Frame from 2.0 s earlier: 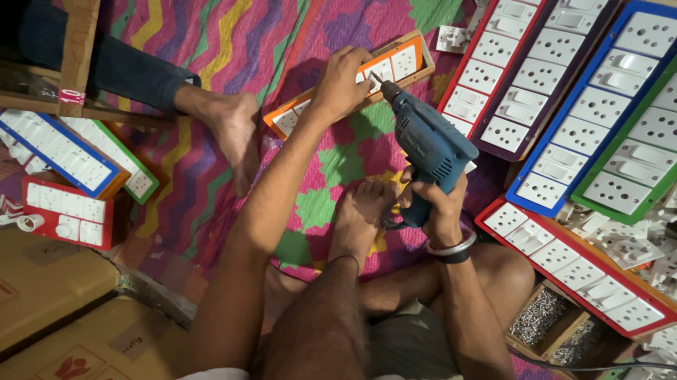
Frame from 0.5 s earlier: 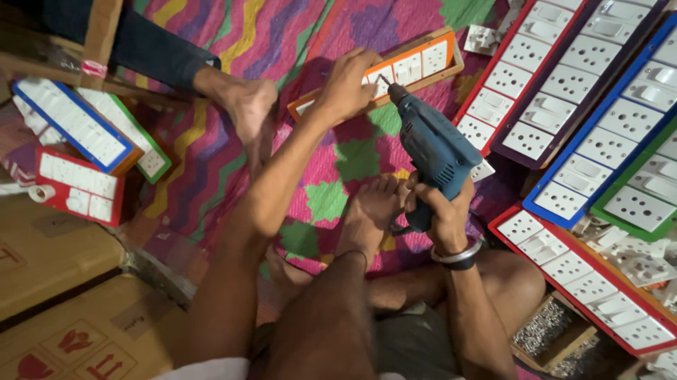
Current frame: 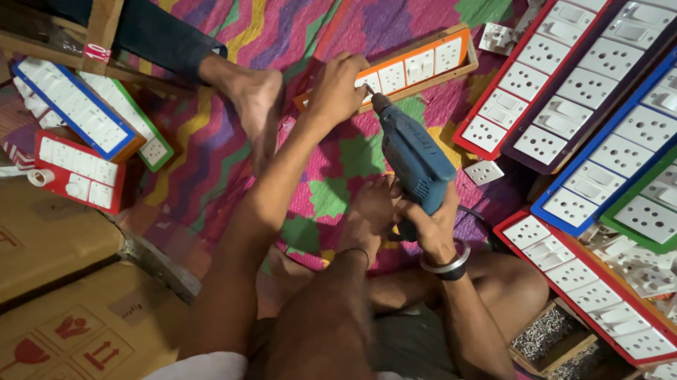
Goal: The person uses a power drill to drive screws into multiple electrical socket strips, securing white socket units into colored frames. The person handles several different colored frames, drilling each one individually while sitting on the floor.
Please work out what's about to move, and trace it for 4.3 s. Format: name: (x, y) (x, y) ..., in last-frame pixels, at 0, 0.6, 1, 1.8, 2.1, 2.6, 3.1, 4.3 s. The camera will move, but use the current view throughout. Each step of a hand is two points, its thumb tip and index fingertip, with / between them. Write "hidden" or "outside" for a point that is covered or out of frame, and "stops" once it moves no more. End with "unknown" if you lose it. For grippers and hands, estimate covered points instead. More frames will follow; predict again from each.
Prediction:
blue power drill: (415, 153) (414, 150) (410, 156) (395, 156) (388, 159) (376, 163) (377, 165) (359, 171)
left hand: (362, 87)/(364, 70) (363, 88)/(361, 72) (352, 97)/(360, 71) (349, 96)/(347, 77) (338, 104)/(344, 77) (338, 103)/(334, 84) (338, 104)/(331, 83) (315, 109)/(312, 95)
right hand: (400, 200)/(410, 168) (403, 200)/(409, 168) (396, 203)/(410, 170) (387, 200)/(410, 153) (381, 210)/(406, 151) (375, 210)/(398, 153) (374, 211)/(398, 154) (362, 219)/(379, 160)

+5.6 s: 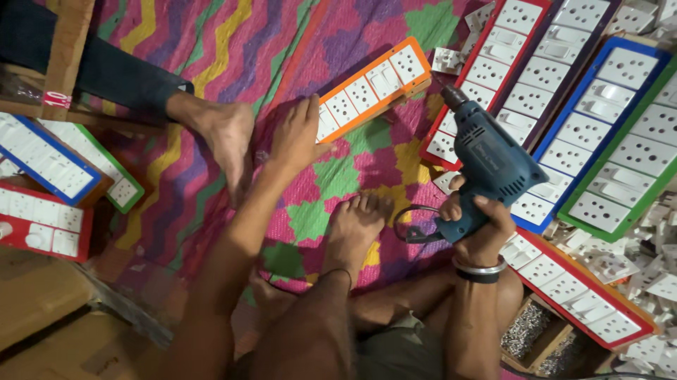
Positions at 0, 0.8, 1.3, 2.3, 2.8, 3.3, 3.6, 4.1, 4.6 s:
blue power drill: (492, 158) (428, 84) (401, 46) (401, 46) (401, 46) (401, 46) (401, 46) (401, 46) (397, 63)
orange-framed socket panel: (360, 96) (277, 16) (299, 24) outside hidden hidden hidden hidden hidden
orange wooden back box: (379, 111) (298, 17) (314, 23) outside hidden hidden hidden hidden hidden
green-framed socket panel: (637, 153) (637, 153) (637, 153) (637, 153) (637, 153) (637, 153) outside (406, 91) (300, 89)
orange wooden back box: hidden hidden hidden hidden hidden outside outside (430, 74) (309, 105)
left hand: (330, 149)/(310, 95) (304, 81)/(301, 72) (324, 70)/(334, 80) (305, 110)/(293, 91) (306, 112)/(298, 104) (305, 100)/(296, 79) (308, 98)/(297, 74) (376, 139)/(389, 97) (316, 128)/(287, 67)
right hand: (481, 200)/(467, 170) (423, 123)/(406, 108) (353, 115)/(384, 77) outside outside (622, 152)/outside (625, 163)/(642, 181) (475, 159)/(505, 136) (388, 113)/(387, 124)

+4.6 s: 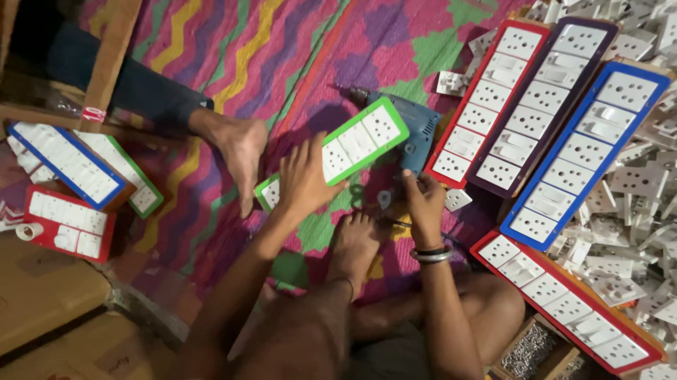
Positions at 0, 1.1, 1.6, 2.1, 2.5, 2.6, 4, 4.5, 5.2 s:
blue power drill: (417, 127) (570, 177) (499, 188) (502, 189) (497, 188) (489, 187) (446, 181) (443, 177) (429, 183)
green-framed socket panel: (334, 154) (363, 128) (359, 126) (356, 109) (363, 115) (361, 116) (364, 123) (360, 122) (359, 120)
orange wooden back box: (341, 167) (373, 148) (369, 143) (371, 133) (371, 133) (371, 133) (377, 136) (372, 136) (372, 134)
left hand: (344, 184)/(321, 132) (367, 158)/(365, 102) (362, 151)/(351, 103) (361, 130)/(349, 86) (368, 130)/(360, 96) (366, 135)/(358, 103) (397, 111)/(397, 93) (394, 110)/(395, 93) (380, 115)/(381, 95)
right hand: (409, 170)/(407, 178) (536, 218)/(547, 170) (482, 220)/(483, 190) (470, 227)/(476, 196) (468, 229)/(475, 194) (460, 226)/(466, 194) (426, 221)/(426, 194) (426, 220)/(425, 193) (411, 222)/(408, 205)

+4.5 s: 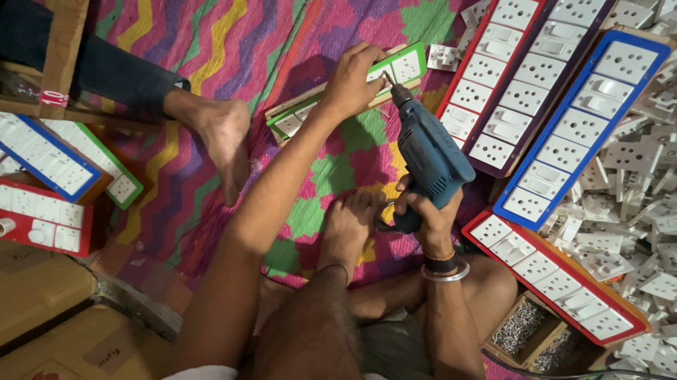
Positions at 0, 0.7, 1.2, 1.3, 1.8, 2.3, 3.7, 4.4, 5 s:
blue power drill: (432, 151) (416, 157) (412, 153) (410, 153) (396, 154) (388, 164) (343, 168) (327, 174) (323, 173)
orange wooden back box: (360, 108) (359, 106) (361, 105) (359, 104) (358, 102) (363, 100) (350, 102) (344, 102) (343, 103)
left hand: (382, 78)/(383, 60) (368, 85)/(367, 62) (368, 89)/(367, 63) (362, 92)/(365, 61) (349, 90)/(346, 71) (335, 98)/(337, 71) (310, 108)/(304, 90) (295, 109)/(293, 90) (291, 117)/(295, 91)
right hand: (413, 196)/(413, 168) (397, 199)/(394, 182) (394, 192)/(395, 178) (392, 196)/(393, 181) (381, 199)/(377, 187) (374, 206)/(375, 193) (343, 214)/(362, 151) (334, 219)/(345, 157) (329, 219)/(341, 155)

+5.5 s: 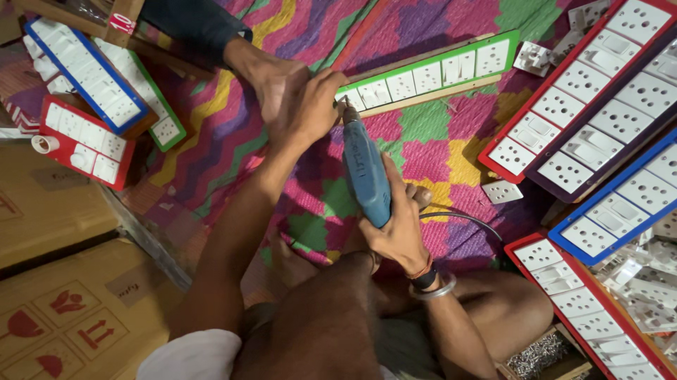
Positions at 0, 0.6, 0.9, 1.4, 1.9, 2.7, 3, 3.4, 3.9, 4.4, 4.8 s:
blue power drill: (365, 171) (455, 179) (557, 185) (576, 195) (545, 183) (538, 171) (537, 173) (537, 172) (533, 166) (522, 175) (515, 171)
green-framed socket panel: (417, 79) (416, 79) (418, 84) (405, 70) (411, 86) (408, 96) stops
orange wooden back box: (419, 99) (427, 110) (427, 110) (427, 110) (427, 110) (424, 118) (424, 119) (426, 119) (424, 116) (434, 116) (438, 113)
left hand: (345, 102)/(346, 85) (414, 86)/(423, 32) (496, 67)/(519, 38) (344, 82)/(335, 56) (396, 104)/(372, 61) (460, 92)/(470, 66) (457, 90)/(475, 65) (455, 90)/(472, 67) (454, 89)/(471, 67) (453, 91)/(465, 64) (450, 91)/(454, 69)
right hand: (367, 222)/(388, 155) (434, 224)/(443, 185) (528, 237)/(521, 194) (547, 242)/(537, 203) (515, 225)/(515, 185) (506, 216)/(509, 176) (509, 214)/(511, 175) (511, 215)/(512, 175) (504, 208)/(503, 181) (494, 219)/(494, 181) (488, 215)/(488, 180)

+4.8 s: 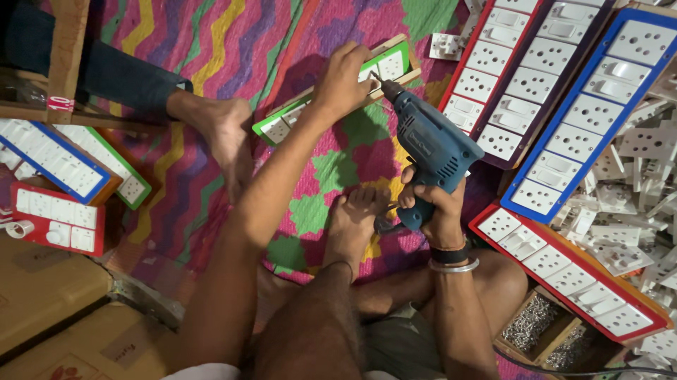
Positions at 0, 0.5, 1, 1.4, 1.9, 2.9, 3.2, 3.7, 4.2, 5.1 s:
blue power drill: (435, 142) (428, 145) (413, 151) (416, 147) (405, 152) (385, 159) (378, 157) (370, 167) (359, 167) (358, 168)
orange wooden back box: (354, 104) (348, 107) (349, 104) (355, 102) (344, 104) (350, 98) (350, 98) (343, 104) (339, 103) (337, 104)
left hand: (370, 81)/(367, 60) (360, 91)/(365, 60) (351, 88)/(351, 68) (359, 85)/(359, 64) (337, 90)/(336, 71) (319, 100)/(317, 77) (321, 101)/(314, 80) (304, 111)/(314, 80) (302, 109)/(297, 95) (304, 110)/(297, 95)
right hand: (421, 189)/(416, 156) (415, 193)/(409, 160) (398, 200)/(393, 168) (398, 190)/(399, 163) (392, 201)/(384, 180) (374, 209)/(370, 184) (368, 206)/(366, 177) (361, 215)/(363, 188) (354, 217)/(358, 185) (354, 219)/(357, 185)

